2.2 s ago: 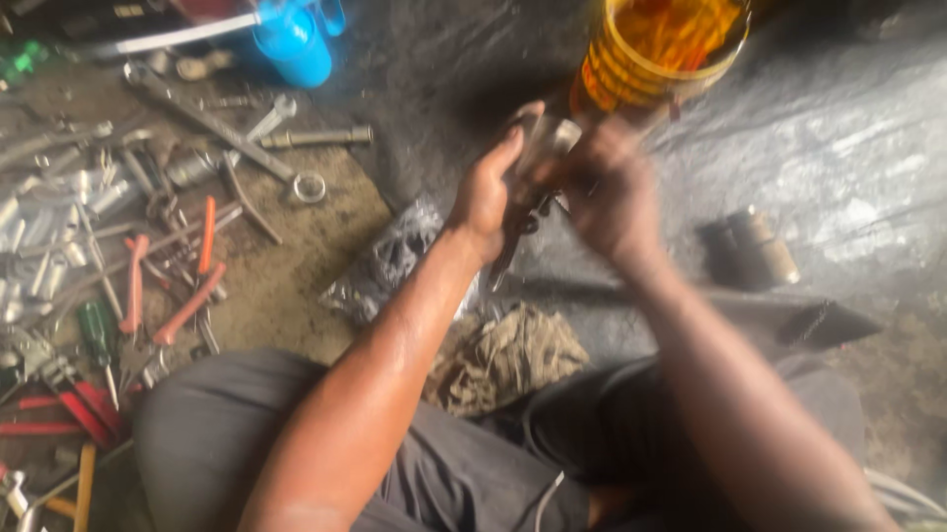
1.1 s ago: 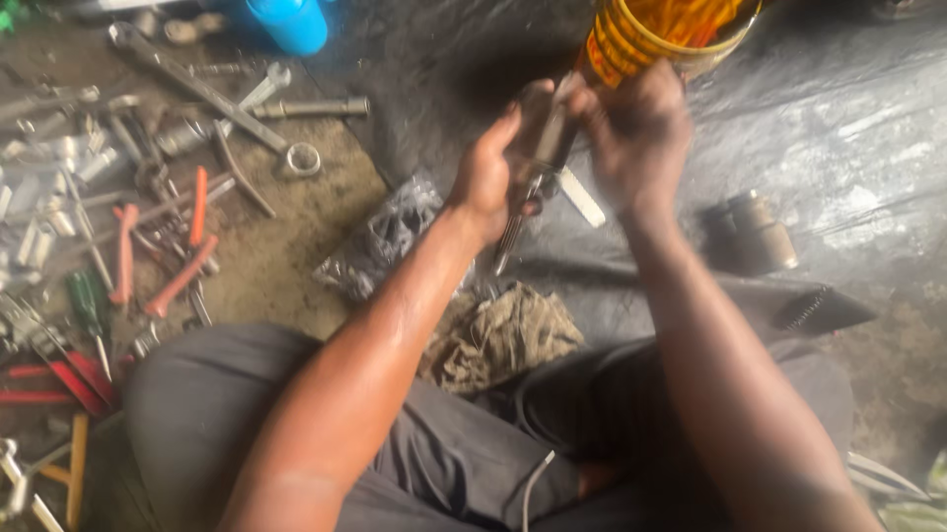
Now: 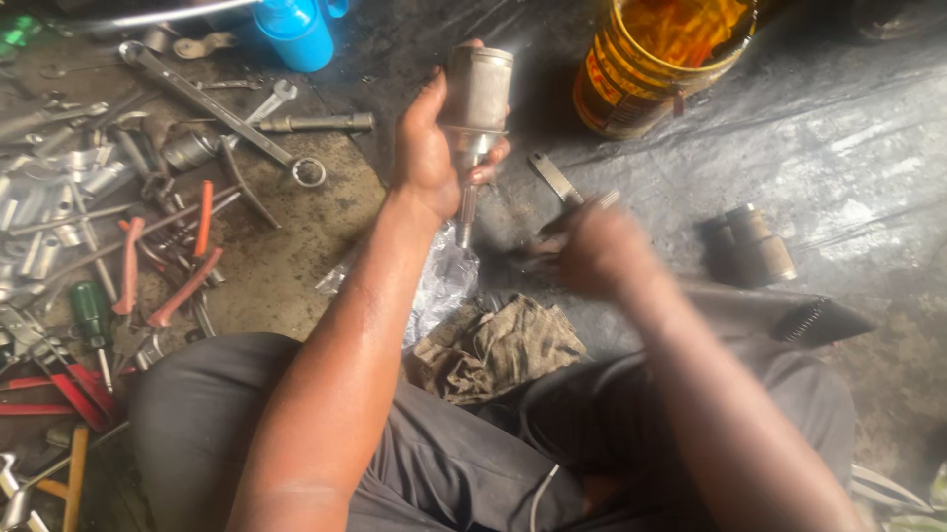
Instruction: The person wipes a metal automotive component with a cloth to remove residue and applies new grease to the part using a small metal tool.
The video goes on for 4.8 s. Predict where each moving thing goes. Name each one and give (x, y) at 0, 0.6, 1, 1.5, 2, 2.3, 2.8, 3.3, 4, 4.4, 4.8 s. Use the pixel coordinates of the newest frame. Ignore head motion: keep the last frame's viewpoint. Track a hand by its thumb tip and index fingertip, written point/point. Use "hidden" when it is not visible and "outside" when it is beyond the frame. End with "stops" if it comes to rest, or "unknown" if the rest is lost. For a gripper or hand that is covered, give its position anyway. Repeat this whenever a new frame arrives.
metal CV joint housing with splined shaft: (476, 111) hidden hidden hidden (453, 73) (479, 94) (531, 148) (539, 156) (540, 153) (537, 143) (534, 147)
dirty beige cloth rag: (497, 350) (523, 133) (567, 131) (559, 105) (505, 366) (497, 366) stops
small brown sandpaper piece: (549, 244) (550, 243) (552, 243) (553, 242) (553, 242) (562, 204) (578, 136) (568, 125) (578, 108) hidden hidden
left hand: (438, 69)/(483, 55) (534, 121)/(543, 66) (514, 101)/(554, 78) (534, 104)/(555, 68) (397, 14)/outside (431, 38)/(468, 26) (504, 84)/(544, 134) (520, 104)/(559, 158) (517, 97)/(557, 145) (511, 93)/(558, 139) (507, 87)/(553, 125)
right hand: (526, 270)/(534, 245) (522, 200)/(562, 126) (601, 101)/(570, 100) (572, 116)/(627, 54) (523, 362)/(526, 356) (525, 229)/(570, 218) (592, 138)/(593, 120) (574, 125)/(589, 129) (580, 125)/(594, 134) (580, 126)/(580, 122) (557, 149)/(556, 159)

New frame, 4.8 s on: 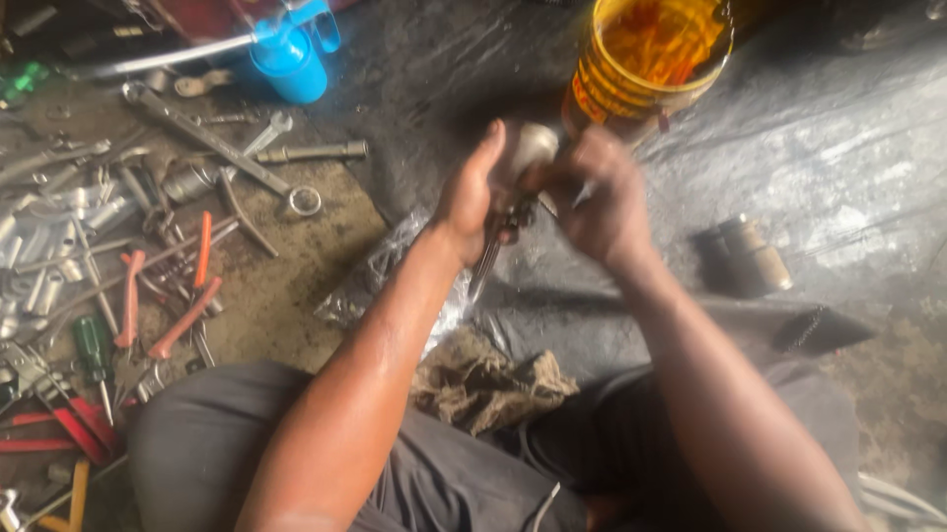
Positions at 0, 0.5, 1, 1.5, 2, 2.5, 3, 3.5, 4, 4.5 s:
left hand: (492, 116)/(539, 150) (500, 134)/(539, 160) (486, 140)/(522, 130) (499, 133)/(529, 117) (496, 134)/(529, 116) (494, 136)/(528, 121) (493, 137)/(530, 122) (495, 139)/(535, 129) (498, 144)/(532, 134) (493, 151)/(528, 140)
right hand: (544, 172)/(543, 182) (539, 152)/(546, 148) (538, 163)/(555, 162) (523, 181)/(549, 178) (514, 195)/(546, 193) (513, 202)/(547, 198) (520, 182)/(561, 184) (546, 163)/(584, 154) (556, 147)/(577, 154) (552, 142)/(574, 147)

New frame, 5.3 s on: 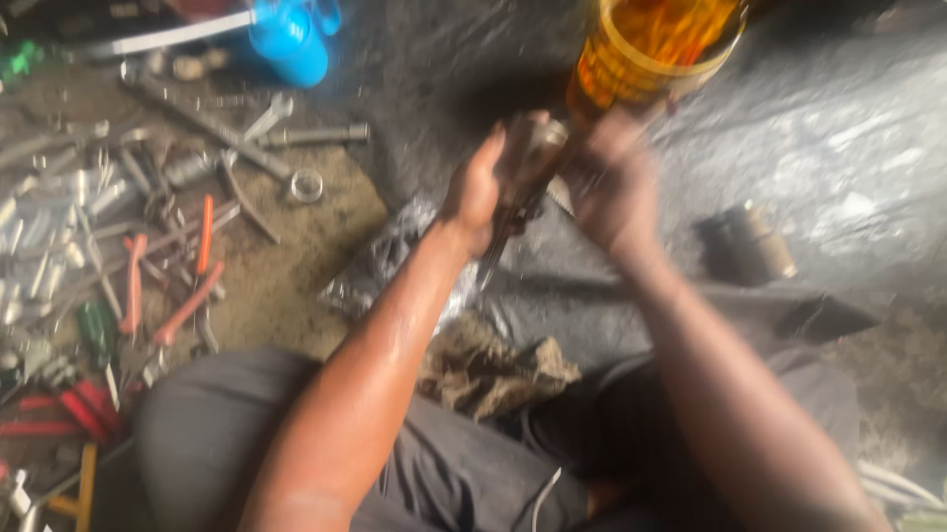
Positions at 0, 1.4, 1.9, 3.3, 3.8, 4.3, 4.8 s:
left hand: (498, 119)/(544, 131) (491, 133)/(539, 170) (496, 123)/(538, 165) (505, 143)/(534, 134) (504, 139)/(532, 133) (503, 141)/(530, 131) (497, 131)/(536, 161)
right hand: (568, 155)/(578, 149) (564, 142)/(570, 132) (574, 155)/(566, 158) (573, 140)/(575, 138) (568, 131)/(576, 148) (567, 134)/(566, 145) (572, 144)/(565, 154)

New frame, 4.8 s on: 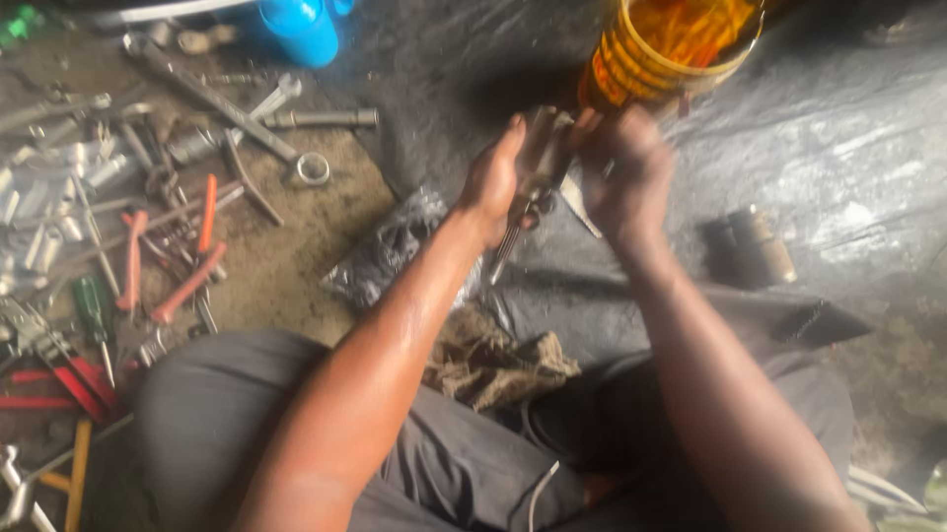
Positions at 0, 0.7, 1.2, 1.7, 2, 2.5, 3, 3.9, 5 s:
metal CV joint housing with splined shaft: (542, 160) (555, 141) (562, 143) (556, 140) (542, 131) (558, 132) (547, 136) (549, 154) (511, 119)
dirty beige cloth rag: (499, 366) (499, 366) (499, 366) (499, 366) (499, 366) (499, 366) (499, 366) (499, 366) (544, 275)
small brown sandpaper piece: hidden hidden hidden hidden (573, 144) (549, 148) (565, 144) (556, 153) hidden
left hand: (512, 120)/(550, 153) (525, 99)/(566, 134) (536, 102)/(573, 130) (534, 99)/(573, 122) (515, 77)/(574, 124) (527, 89)/(572, 101) (515, 88)/(574, 130) (530, 86)/(579, 143) (471, 48)/(523, 46)
right hand: (590, 136)/(583, 146) (566, 160)/(566, 153) (560, 163)/(556, 149) (556, 160)/(560, 149) (569, 153)/(581, 147) (559, 150)/(564, 147) (565, 151)/(574, 142) (573, 144)/(582, 144) (569, 263)/(550, 223)

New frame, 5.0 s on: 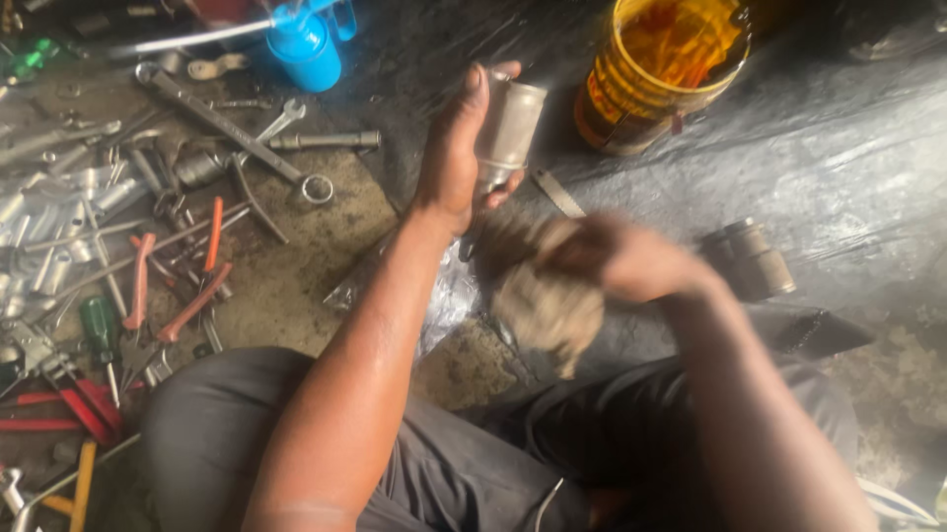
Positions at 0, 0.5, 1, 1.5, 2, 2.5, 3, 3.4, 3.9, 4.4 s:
metal CV joint housing with splined shaft: (507, 139) (533, 149) (556, 158) (581, 173) (515, 130) (539, 159) (548, 167) (547, 171) (543, 173) (548, 167)
dirty beige cloth rag: (542, 288) (590, 161) (673, 146) (639, 193) (508, 353) stops
small brown sandpaper piece: hidden hidden (605, 261) (604, 217) (603, 176) (602, 138) (586, 146) (573, 143) (588, 136) (603, 130)
left hand: (467, 73)/(518, 70) (620, 169)/(607, 115) (527, 111)/(566, 123) (552, 123)/(600, 127) (468, 79)/(534, 125) (506, 112)/(558, 146) (523, 113)/(566, 153) (526, 122)/(560, 154) (533, 121)/(553, 161) (536, 132)/(552, 127)
right hand: (568, 277)/(549, 238) (668, 121)/(598, 102) (722, 144)/(680, 109) (581, 192)/(590, 187) (586, 253)/(600, 247) (627, 144)/(593, 145) (587, 153)/(589, 135) (579, 156)/(588, 135) (581, 170)/(580, 160) (609, 142)/(615, 115)

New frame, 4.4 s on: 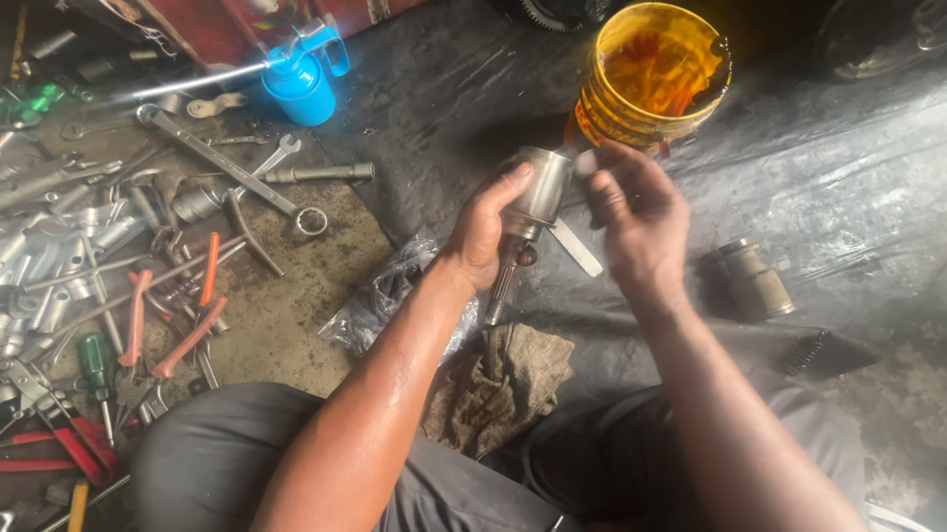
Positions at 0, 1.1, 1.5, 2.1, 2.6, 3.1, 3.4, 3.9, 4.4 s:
small brown sandpaper piece: (586, 163) (559, 198) hidden hidden hidden hidden hidden (562, 167) hidden
left hand: (521, 165)/(539, 159) (570, 231)/(541, 130) (550, 237)/(542, 138) (548, 239)/(541, 148) (545, 210)/(529, 144) (537, 215)/(526, 141) (534, 219)/(521, 163) (534, 243)/(528, 170) (535, 239)/(531, 169)
right hand: (593, 174)/(599, 147) (559, 211)/(565, 191) (571, 200)/(581, 191) (573, 186)/(584, 190) (553, 223)/(544, 219) (542, 218)/(536, 215) (569, 179)/(570, 181) (567, 174)/(570, 175) (569, 206)/(558, 201)

